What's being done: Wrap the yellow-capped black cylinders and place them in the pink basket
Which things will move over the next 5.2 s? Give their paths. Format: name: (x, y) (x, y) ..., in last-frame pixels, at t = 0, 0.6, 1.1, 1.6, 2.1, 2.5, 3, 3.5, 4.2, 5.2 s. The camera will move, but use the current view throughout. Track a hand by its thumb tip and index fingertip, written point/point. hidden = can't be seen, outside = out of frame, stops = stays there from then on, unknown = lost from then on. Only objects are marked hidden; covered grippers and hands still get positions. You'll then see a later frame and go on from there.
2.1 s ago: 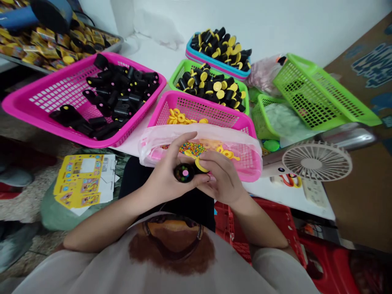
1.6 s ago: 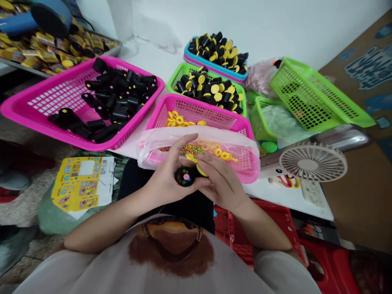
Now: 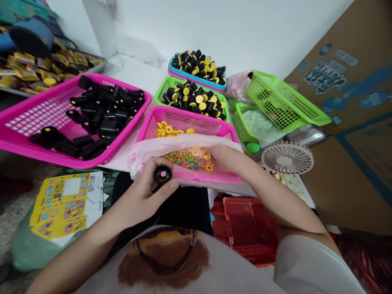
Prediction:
black plastic cylinder: (162, 175) (174, 175) (185, 181) (177, 186) (178, 191) (182, 203) (140, 197) hidden hidden hidden
yellow plastic cap: hidden hidden (189, 181) (177, 176) (175, 181) (188, 206) (145, 196) hidden hidden hidden
left hand: (177, 179)/(170, 173) (187, 179)/(180, 173) (200, 190)/(195, 177) (178, 162)/(184, 177) (177, 168)/(180, 180) (190, 217)/(185, 196) (149, 206)/(156, 185) (78, 129)/(83, 122) (105, 119)/(101, 110) (155, 159)/(161, 146)

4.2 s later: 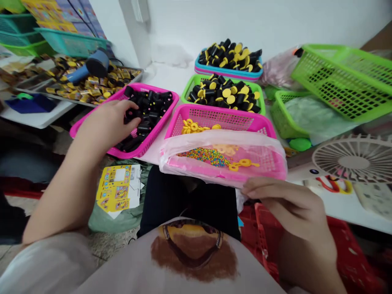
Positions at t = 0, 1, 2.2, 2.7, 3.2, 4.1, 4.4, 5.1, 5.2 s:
black plastic cylinder: hidden (200, 152) (211, 156) (197, 158) (208, 166) (207, 181) (218, 194) (213, 192) (212, 193)
yellow plastic cap: hidden hidden hidden hidden hidden (212, 179) (223, 195) (212, 181) (211, 183)
left hand: (142, 119)/(139, 111) (181, 154)/(186, 142) (210, 165)/(209, 149) (197, 164)/(197, 151) (207, 172)/(208, 162) (212, 185)/(215, 182) (221, 193)/(220, 199) (215, 170)/(216, 180) (215, 170)/(215, 180)
right hand: (259, 192)/(247, 198) (205, 150)/(191, 146) (212, 162)/(216, 153) (232, 169)/(234, 171) unknown

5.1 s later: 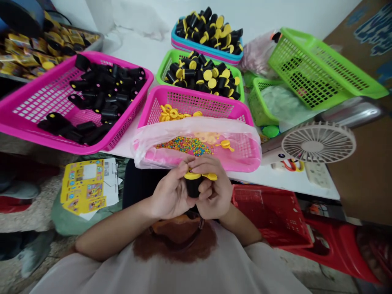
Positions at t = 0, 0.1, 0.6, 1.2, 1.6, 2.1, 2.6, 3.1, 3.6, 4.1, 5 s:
black plastic cylinder: (194, 187) (193, 188) (197, 194) (193, 193) (177, 187) hidden hidden hidden hidden hidden hidden
yellow plastic cap: (192, 176) (192, 177) (198, 181) (193, 183) (170, 174) hidden hidden hidden hidden hidden hidden
black plastic cylinder: hidden hidden hidden hidden hidden hidden hidden (192, 167) (205, 145) (167, 146) (202, 142)
left hand: (196, 163)/(198, 173) (195, 164)/(196, 172) (194, 179)/(200, 163) (192, 171)/(197, 172) (174, 162)/(182, 170) (141, 182)/(155, 187) (106, 127)/(108, 121) (192, 177)/(193, 161) (157, 169)/(166, 170) (157, 165)/(166, 170) (169, 162)/(177, 165)
right hand: (195, 189)/(192, 173) (193, 190)/(192, 173) (199, 191)/(200, 177) (196, 194)/(192, 179) (186, 186)/(164, 189) (210, 86)/(215, 35) (229, 168)/(221, 152) (206, 181)/(202, 159) (208, 149)/(197, 143) (158, 145)/(149, 141) (204, 148)/(190, 137)

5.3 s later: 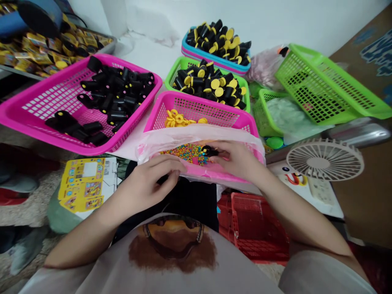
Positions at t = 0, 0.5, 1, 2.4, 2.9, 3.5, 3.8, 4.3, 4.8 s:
black plastic cylinder: (210, 151) (195, 168) (192, 174) (180, 188) (185, 195) (185, 198) hidden hidden hidden
yellow plastic cap: hidden hidden hidden (181, 179) (188, 184) (191, 196) hidden hidden hidden
left hand: (175, 171)/(184, 173) (199, 179)/(201, 161) (197, 184)/(195, 168) (181, 162)/(180, 163) (185, 175)/(191, 171) (198, 213)/(201, 192) (160, 191)/(150, 181) (99, 126)/(96, 120) (185, 183)/(193, 163)
right hand: (211, 158)/(199, 145) (205, 168)/(205, 162) (231, 156)/(223, 158) (187, 186)/(179, 179) (193, 196)/(189, 185) (183, 207)/(175, 192) (187, 69)/(205, 36) (213, 174)/(210, 146) (199, 183)/(196, 161)

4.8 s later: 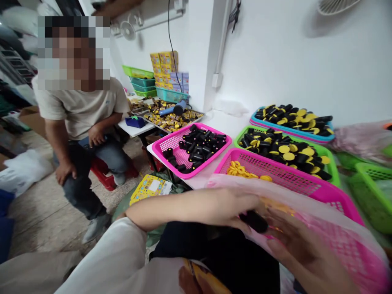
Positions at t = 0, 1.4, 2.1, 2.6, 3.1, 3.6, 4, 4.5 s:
black plastic cylinder: (255, 221) hidden (267, 206) (267, 207) (241, 198) (272, 211) (267, 222) (258, 227)
left hand: (253, 229)/(263, 214) (223, 204)/(229, 210) (235, 210)/(243, 211) (228, 202)/(236, 198) (223, 200)/(230, 202) (226, 204)/(234, 207) (260, 234)/(265, 212) (261, 240)/(264, 217)

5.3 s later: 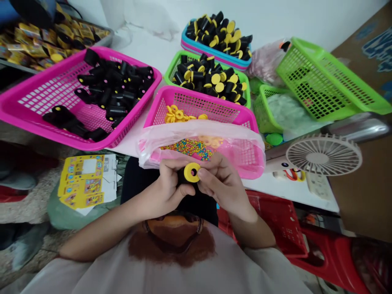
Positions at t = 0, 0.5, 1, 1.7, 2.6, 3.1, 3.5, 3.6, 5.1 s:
black plastic cylinder: (186, 175) (185, 178) (186, 181) (193, 195) hidden hidden hidden hidden hidden
yellow plastic cap: (192, 172) (192, 176) (190, 177) (191, 184) hidden hidden hidden hidden hidden
left hand: (197, 192)/(192, 172) (191, 186)/(189, 171) (189, 184)/(180, 175) (193, 172)/(194, 174) (176, 191)/(171, 202) unknown
right hand: (197, 169)/(204, 171) (199, 174)/(206, 178) (198, 181)/(202, 184) (193, 201)/(195, 182) (246, 24)/outside (218, 182)/(214, 166) (212, 208)/(204, 208) (210, 207)/(202, 209) (191, 146)/(179, 141)

